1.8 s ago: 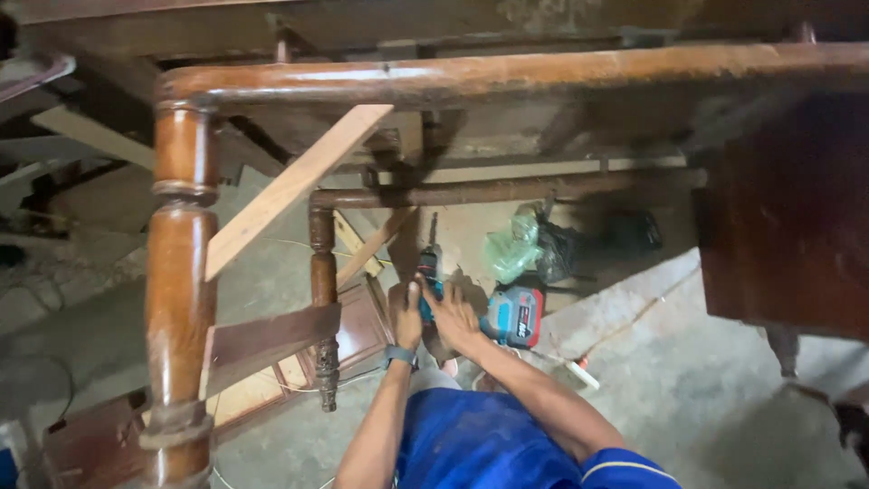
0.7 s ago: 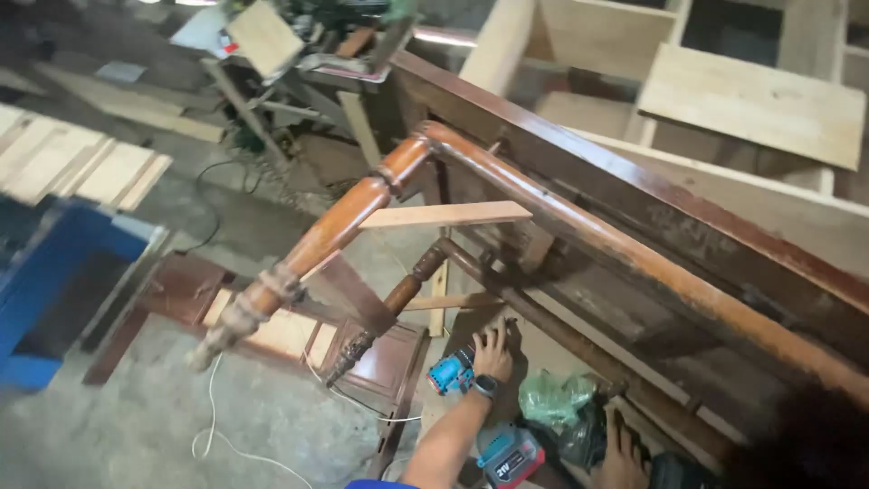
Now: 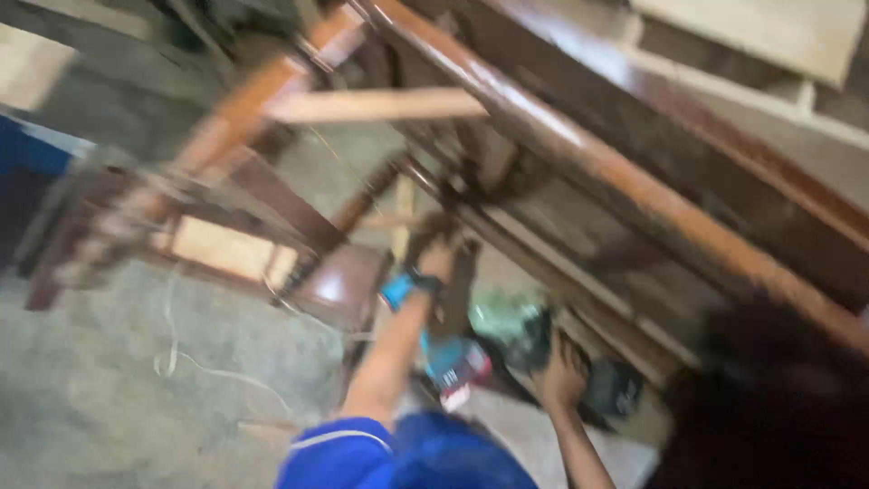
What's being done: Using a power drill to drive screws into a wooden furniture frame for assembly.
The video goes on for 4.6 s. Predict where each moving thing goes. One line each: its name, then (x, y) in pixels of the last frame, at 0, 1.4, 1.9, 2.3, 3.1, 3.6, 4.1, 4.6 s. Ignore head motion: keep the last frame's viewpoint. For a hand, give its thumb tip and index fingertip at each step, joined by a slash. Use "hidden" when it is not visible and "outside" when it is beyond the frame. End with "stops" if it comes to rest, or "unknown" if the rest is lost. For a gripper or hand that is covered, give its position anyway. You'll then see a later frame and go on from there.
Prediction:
black cordless impact driver: (568, 367) (372, 397) (262, 353) (272, 272) (277, 259) (281, 246) (298, 237) (306, 225)
long metal screw: hidden (369, 229) (296, 197) (299, 145) (290, 140) (291, 134) (298, 133) (300, 128)
left hand: (467, 254)/(456, 233) (373, 236)/(370, 245) (302, 213)/(312, 223) (313, 164)/(336, 166) (160, 59)/(184, 14) (323, 88)/(323, 92) (315, 41)/(313, 93) (314, 43)/(325, 90)
right hand: (538, 374)/(557, 327) (361, 392)/(433, 316) (268, 333)/(343, 289) (278, 260)/(343, 222) (279, 254)/(336, 214) (277, 248)/(342, 201) (291, 247)/(351, 197) (293, 241)/(353, 192)

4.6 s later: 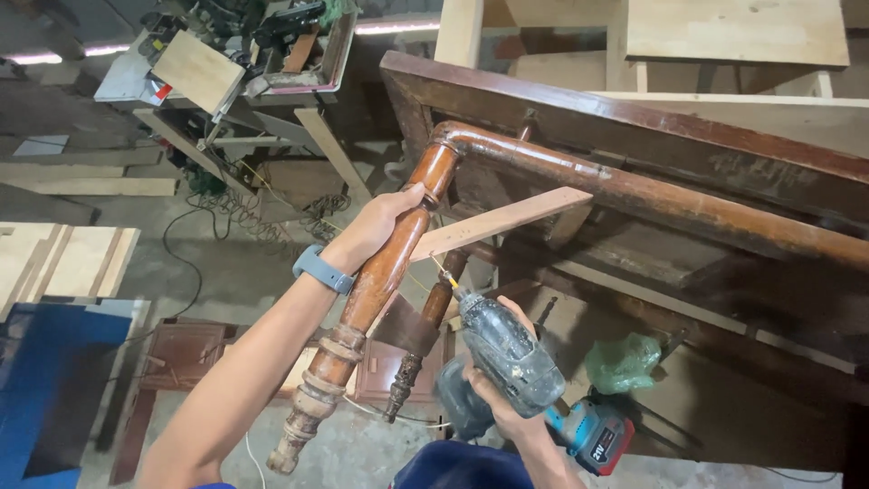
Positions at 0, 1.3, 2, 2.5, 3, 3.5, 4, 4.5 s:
black cordless impact driver: (505, 360) (508, 361) (505, 353) (509, 347) (509, 343) (510, 342) (508, 334) (515, 339)
left hand: (420, 185)/(428, 218) (434, 231)/(429, 221) stops
right hand: (467, 371)/(500, 305) (497, 343)/(502, 300) (474, 357)/(498, 291) (477, 352)/(497, 289) stops

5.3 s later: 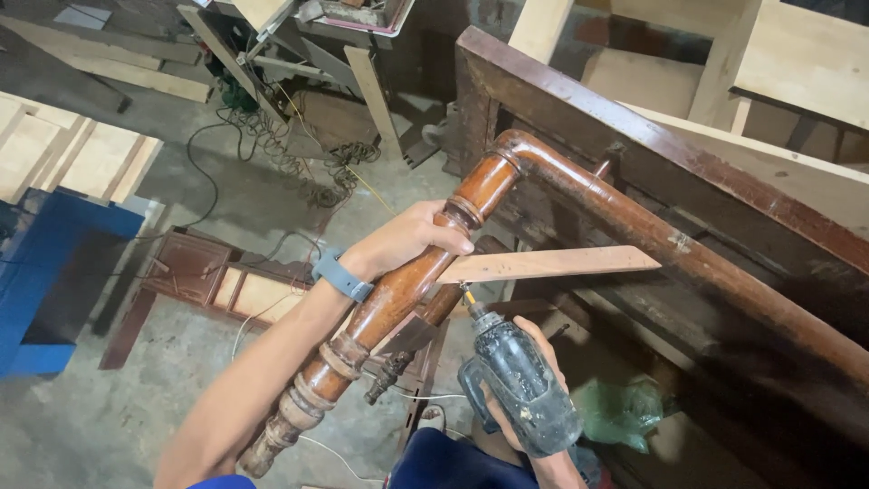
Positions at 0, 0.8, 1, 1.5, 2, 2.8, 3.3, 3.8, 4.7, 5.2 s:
black cordless impact driver: (523, 386) (521, 379) (522, 385) (520, 373) (521, 358) (509, 379) stops
right hand: (484, 383)/(518, 322) (487, 378)/(520, 317) (500, 376)/(520, 320) (480, 375)/(518, 320) (482, 366)/(503, 344) (460, 391)/(508, 321) (464, 384)/(502, 325) (465, 391)/(491, 332) (461, 388)/(493, 335) (470, 384)/(505, 324)

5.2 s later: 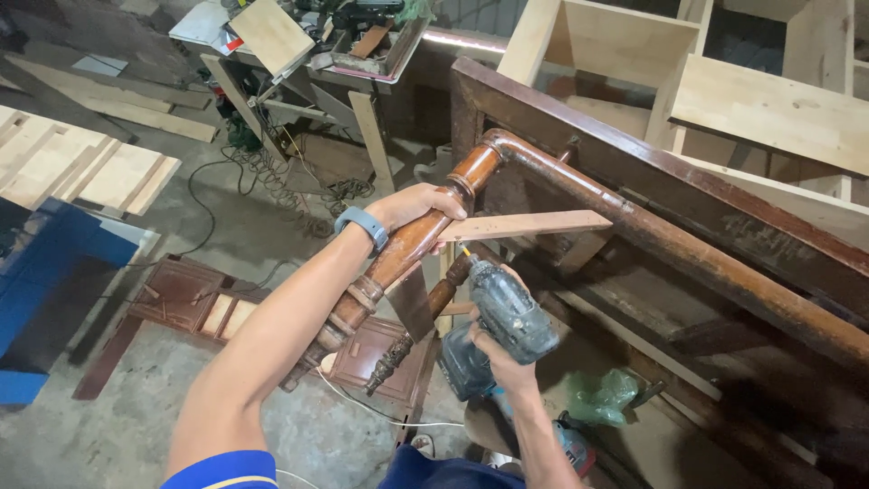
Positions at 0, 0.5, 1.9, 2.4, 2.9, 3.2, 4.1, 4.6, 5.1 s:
black cordless impact driver: (505, 321) (507, 323) (506, 335) (502, 335) (510, 342) (514, 350) (567, 399) (556, 425) (540, 481)
long metal screw: (460, 243) (461, 244) (462, 247) (461, 247) (462, 249) (464, 256) (524, 300) (532, 303) (534, 344)
left hand: (464, 220)/(463, 216) (464, 219)/(463, 216) (463, 218)/(461, 216) (463, 218)/(461, 215) (463, 282)/(459, 276) (468, 263)/(484, 258) (531, 327)/(550, 305) (542, 332)/(561, 329) (538, 365)/(559, 373)
right hand: (468, 327)/(497, 270) (467, 333)/(506, 267) (458, 342)/(471, 346) (456, 342)/(465, 342) (460, 346)/(473, 331) (468, 351)/(476, 341) (542, 403)/(525, 373) (516, 404)/(519, 394) (506, 459)/(575, 429)

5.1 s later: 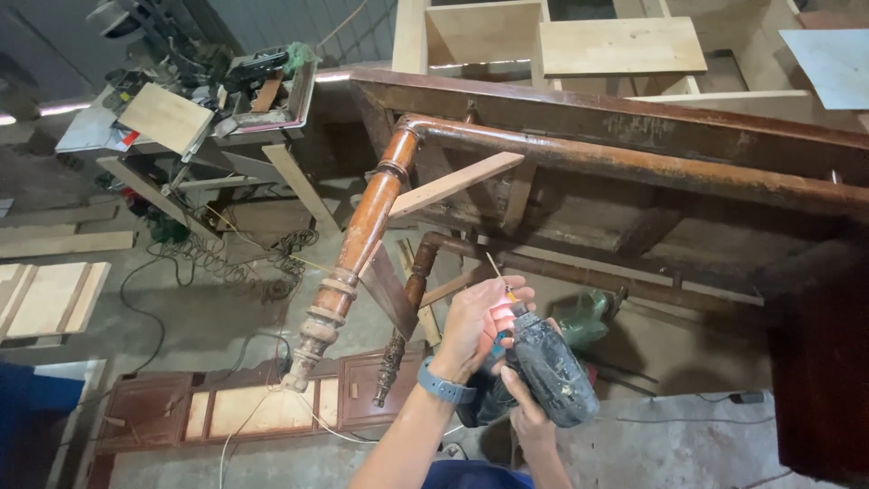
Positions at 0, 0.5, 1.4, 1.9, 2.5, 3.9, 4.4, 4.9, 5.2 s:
black cordless impact driver: (540, 374) (523, 369) (532, 295) (544, 270) (534, 259) (519, 254) stops
long metal screw: (494, 266) (456, 276) (471, 212) (516, 180) (510, 174) stops
left hand: (503, 280)/(522, 283) (467, 286)/(490, 289) (408, 185)/(386, 150) (503, 146)/(500, 133) (504, 154)/(504, 145) (492, 173)/(504, 133) (474, 183)/(505, 132) stops
right hand: (507, 368)/(552, 322) (489, 375)/(523, 319) (499, 300)/(528, 249) (521, 268)/(564, 232) (503, 254)/(551, 218) (496, 251)/(539, 216) (496, 249)/(537, 213) stops

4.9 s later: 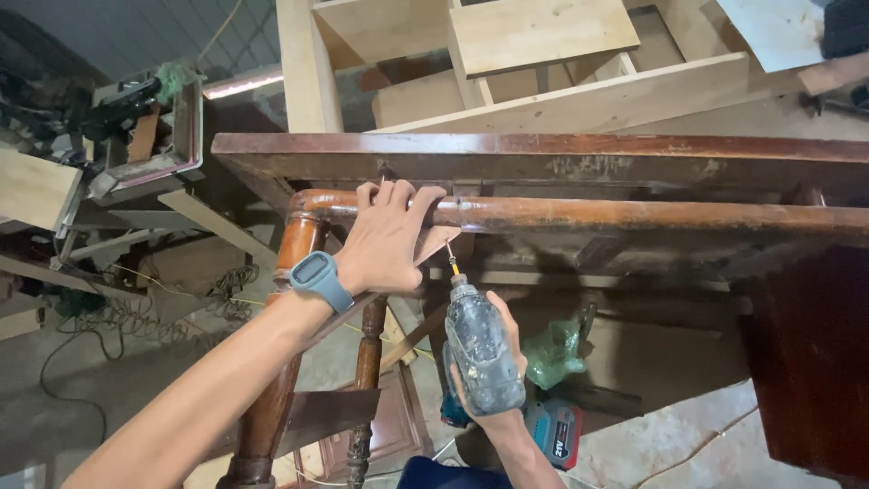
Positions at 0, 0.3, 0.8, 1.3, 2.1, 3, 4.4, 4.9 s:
black cordless impact driver: (481, 353) (484, 354) (479, 350) (479, 347) (481, 344) (475, 327) (504, 414) (521, 414)
left hand: (412, 268)/(438, 196) (409, 266)/(437, 196) (408, 268)/(438, 197) (410, 266)/(438, 197) (417, 266)/(438, 198) (416, 252)/(409, 226) (420, 268)/(396, 267) (400, 265)/(394, 266)
right hand: (453, 355)/(494, 299) (450, 351)/(491, 298) (451, 342)/(487, 299) (448, 341)/(484, 297) (451, 338)/(486, 292) (459, 328)/(492, 275) (477, 418)/(518, 369) (493, 417)/(532, 368)

